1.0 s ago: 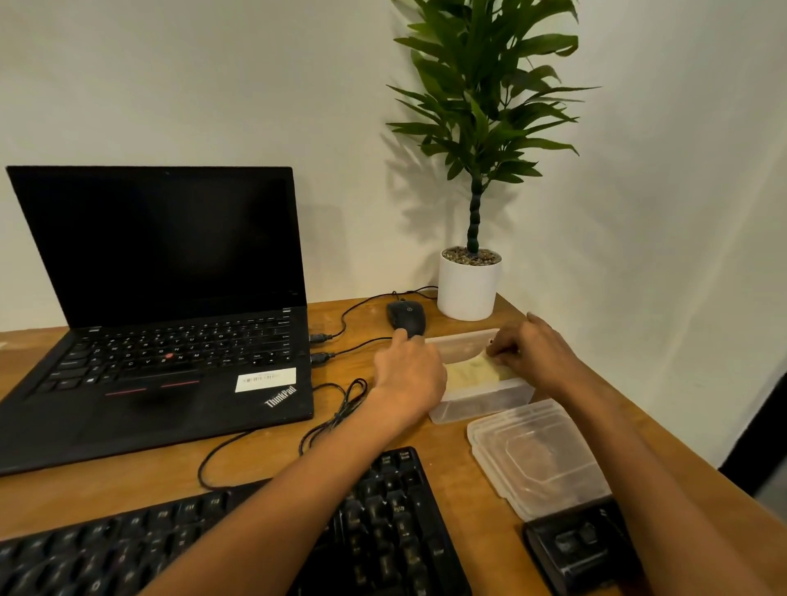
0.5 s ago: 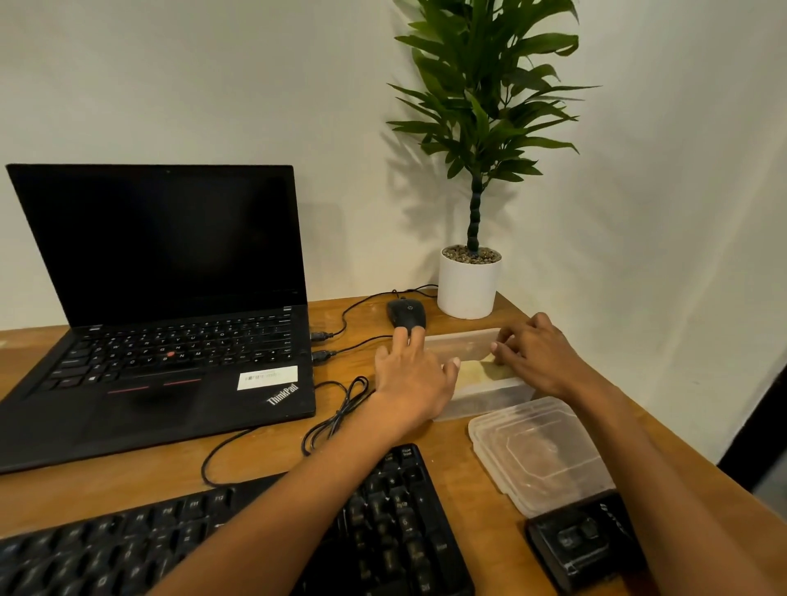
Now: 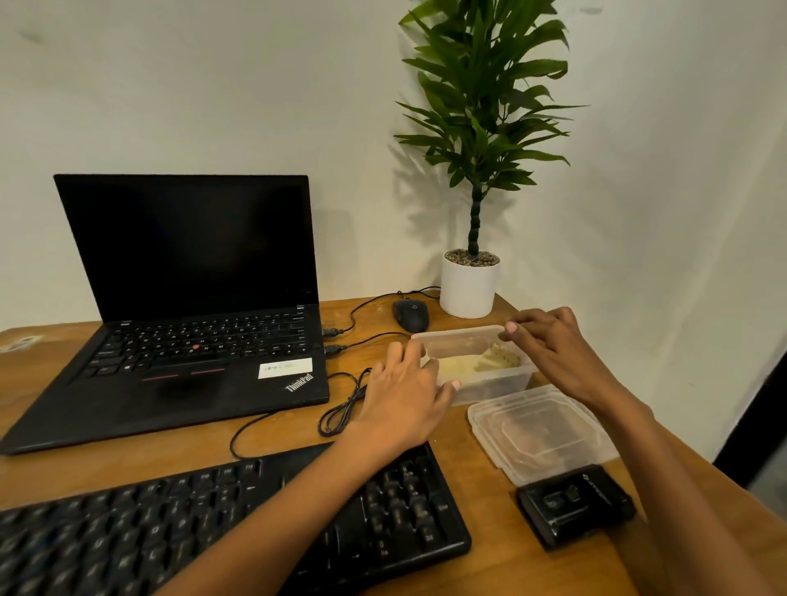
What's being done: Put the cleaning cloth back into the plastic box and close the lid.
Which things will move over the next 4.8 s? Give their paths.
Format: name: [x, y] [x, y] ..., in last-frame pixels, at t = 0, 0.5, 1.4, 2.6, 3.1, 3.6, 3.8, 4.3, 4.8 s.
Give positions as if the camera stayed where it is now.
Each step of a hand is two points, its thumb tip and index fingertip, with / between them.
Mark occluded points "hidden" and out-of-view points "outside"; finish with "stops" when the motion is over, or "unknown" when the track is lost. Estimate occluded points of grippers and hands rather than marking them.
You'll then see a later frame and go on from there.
small black case: [574, 505] [574, 505] [566, 500] [465, 359] stops
clear plastic lid: [541, 433] [541, 433] [541, 433] [541, 433] [541, 433] [541, 433] [541, 433] [545, 438] [530, 382]
left hand: [458, 374]/[436, 358] [542, 491]/[501, 432] [573, 547]/[532, 469] [453, 368]/[439, 341] [465, 353]/[443, 327] [497, 420]/[492, 382] [494, 454]/[492, 424] [489, 456]/[488, 442] [467, 391]/[469, 384]
right hand: [509, 321]/[496, 332] [570, 419]/[565, 411] [591, 474]/[588, 446] [478, 350]/[475, 336] [496, 339]/[495, 327] [559, 371]/[549, 359] [584, 403]/[573, 391] [590, 411]/[588, 403] [623, 355]/[601, 347]

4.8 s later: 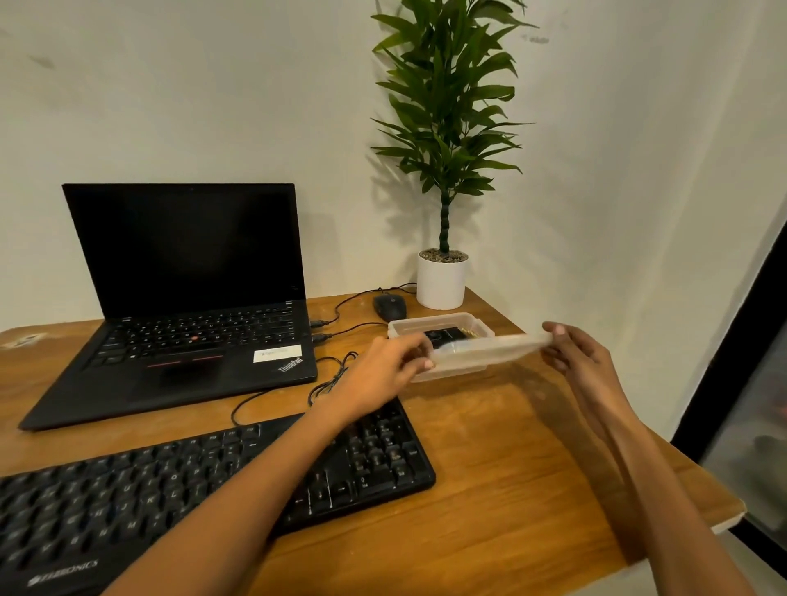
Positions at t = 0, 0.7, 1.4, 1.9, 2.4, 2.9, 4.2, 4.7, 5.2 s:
clear plastic lid: [484, 351] [441, 319] [438, 331] stops
left hand: [433, 361]/[435, 355] [394, 317]/[400, 329] [391, 334]/[390, 347] [393, 335]/[392, 345] [395, 329]/[398, 346] [396, 330]/[394, 340] [394, 323]/[388, 322] [322, 365]/[319, 332] [157, 509]/[160, 439]
right hand: [557, 327]/[543, 323] [482, 305]/[480, 297] [479, 318]/[478, 312] [478, 320]/[478, 319] [483, 313]/[476, 329] [486, 318]/[490, 320] [484, 313]/[483, 313] [384, 344]/[389, 333] [259, 468]/[266, 431]

